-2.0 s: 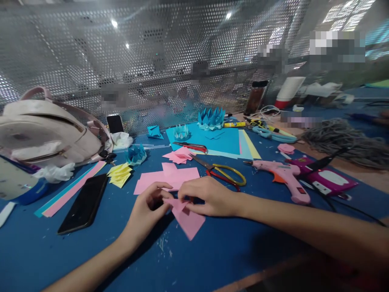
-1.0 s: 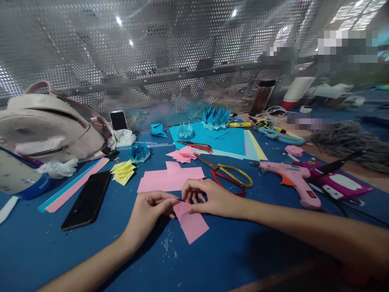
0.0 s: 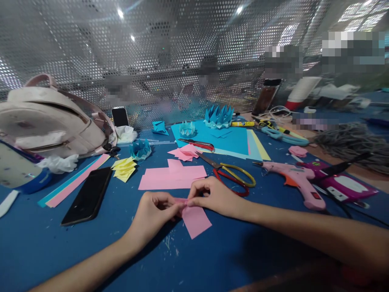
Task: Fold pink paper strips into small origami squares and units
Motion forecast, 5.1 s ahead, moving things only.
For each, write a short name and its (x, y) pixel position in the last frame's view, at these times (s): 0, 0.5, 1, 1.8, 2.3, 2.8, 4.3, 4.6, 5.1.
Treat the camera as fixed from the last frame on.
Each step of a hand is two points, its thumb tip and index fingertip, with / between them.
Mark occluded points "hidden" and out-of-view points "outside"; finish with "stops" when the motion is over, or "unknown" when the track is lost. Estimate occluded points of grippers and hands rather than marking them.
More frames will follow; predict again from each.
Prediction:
pink paper strip: (194, 217) (196, 221) (192, 213) (192, 222) (189, 218) (186, 213) (189, 207) (189, 207) (192, 208)
left hand: (186, 203)/(181, 213) (187, 204)/(183, 213) (190, 203)/(183, 211) (189, 206)/(183, 216) (185, 203)/(181, 212) (181, 200)/(177, 210) (182, 200)/(181, 203) (182, 200)/(178, 206) (184, 205)/(182, 204)
right hand: (185, 206)/(189, 205) (186, 202)/(190, 205) (182, 201)/(185, 193) (181, 196)/(190, 199) (182, 199)/(185, 195) (187, 201)/(187, 202) (186, 203)/(189, 202) (186, 200)/(187, 197) (187, 197)/(185, 192)

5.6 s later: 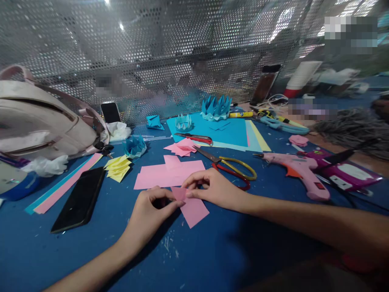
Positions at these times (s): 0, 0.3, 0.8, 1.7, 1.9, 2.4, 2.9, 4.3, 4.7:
pink paper strip: (191, 207) (191, 208) (187, 204) (194, 213) (196, 219) (195, 222) (188, 213) (187, 211) (186, 207)
left hand: (183, 201)/(179, 203) (182, 198)/(178, 204) (178, 195)/(170, 205) (185, 202)/(181, 209) (187, 205)/(183, 214) (186, 206)/(182, 215) (176, 200)/(174, 208) (173, 229)/(186, 229) (175, 225)/(188, 227)
right hand: (185, 195)/(183, 190) (184, 193)/(191, 195) (185, 187)/(189, 190) (180, 195)/(182, 197) (179, 201)/(184, 202) (178, 199)/(181, 197) (189, 195)/(187, 198) (188, 206)/(180, 205) (188, 197)/(190, 200)

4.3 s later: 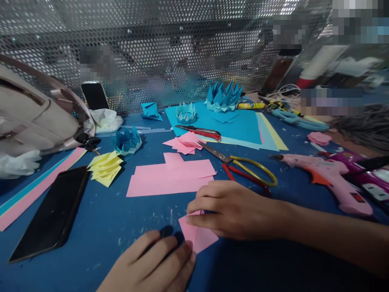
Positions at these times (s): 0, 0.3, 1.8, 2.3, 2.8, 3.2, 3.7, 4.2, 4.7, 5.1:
pink paper strip: (198, 233) (196, 229) (193, 219) (194, 219) (197, 225) (195, 218) (191, 220) (192, 219) (191, 210) (193, 220)
left hand: (182, 266)/(197, 258) (184, 261)/(199, 255) (183, 218)/(180, 195) (179, 222)/(186, 213) (183, 237)/(197, 232) (182, 223)/(192, 208) (181, 221)/(185, 215) (187, 224)/(190, 219) (183, 218)/(186, 217) (188, 228)/(200, 220)
right hand: (198, 227)/(186, 222) (200, 216)/(200, 216) (198, 212)/(194, 204) (193, 210)/(192, 203) (193, 238)/(201, 228) (197, 208)/(216, 214) (196, 228)/(184, 195) (196, 220)/(184, 202) (197, 217)/(188, 201) (195, 225)/(187, 215)

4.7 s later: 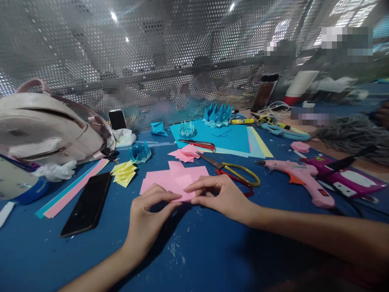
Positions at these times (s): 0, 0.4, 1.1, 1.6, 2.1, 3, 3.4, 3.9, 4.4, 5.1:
pink paper strip: (186, 196) (187, 202) (186, 199) (187, 199) (187, 200) (190, 206) (188, 204) (187, 202) (190, 209) (193, 213)
left hand: (180, 202)/(182, 199) (184, 207)/(191, 199) (184, 203)/(184, 198) (186, 197)/(183, 202) (185, 197)/(184, 202) (187, 202)/(185, 209) (184, 200)/(182, 206) (183, 197)/(180, 205) (187, 205)/(183, 212) (190, 208)/(190, 203)
right hand: (191, 201)/(184, 191) (189, 207)/(184, 201) (186, 202)/(189, 193) (186, 200)/(191, 189) (186, 198)/(192, 192) (189, 192)/(207, 198) (188, 195)/(206, 203) (186, 202)/(206, 207) (188, 206)/(209, 212) (192, 197)/(206, 219)

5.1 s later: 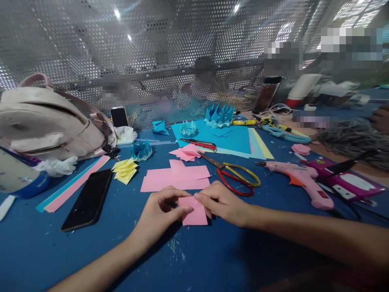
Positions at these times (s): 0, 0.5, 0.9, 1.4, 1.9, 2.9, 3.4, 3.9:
pink paper strip: (194, 211) (193, 206) (195, 211) (198, 210) (198, 211) (192, 202) (187, 193) (183, 187)
left hand: (192, 206)/(191, 201) (188, 199)/(176, 206) (187, 200)/(185, 197) (188, 204)/(190, 206) (191, 204)/(188, 206) (186, 201)/(178, 211) (182, 200)/(175, 205) (183, 198)/(179, 203)
right hand: (194, 195)/(207, 218) (194, 198)/(197, 201) (189, 202)/(191, 207) (193, 206)/(196, 211) (193, 204)/(197, 210) (188, 202)/(200, 201) (190, 201)/(202, 198) (191, 196)/(199, 190)

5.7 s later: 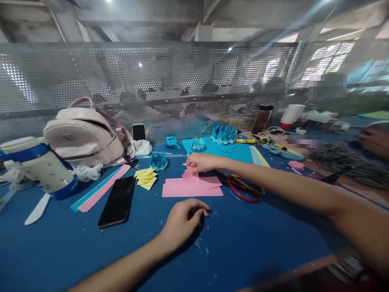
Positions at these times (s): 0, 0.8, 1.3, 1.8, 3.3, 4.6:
pink paper strip: (191, 173) (200, 159) (201, 162) stops
small folded pink paper: (191, 177) (199, 163) hidden hidden hidden hidden
pink paper strip: (192, 187) (192, 187) (192, 187) (193, 188) (197, 202) (199, 199)
left hand: (203, 209)/(212, 210) (201, 210)/(211, 211) (202, 211)/(212, 211) (202, 210)/(213, 212) (199, 202)/(197, 190) (199, 201)/(193, 195)
right hand: (190, 173)/(193, 170) (203, 159)/(196, 154) (193, 171)/(188, 164) (187, 190)/(186, 181) (208, 191)/(211, 198) (208, 196)/(206, 186)

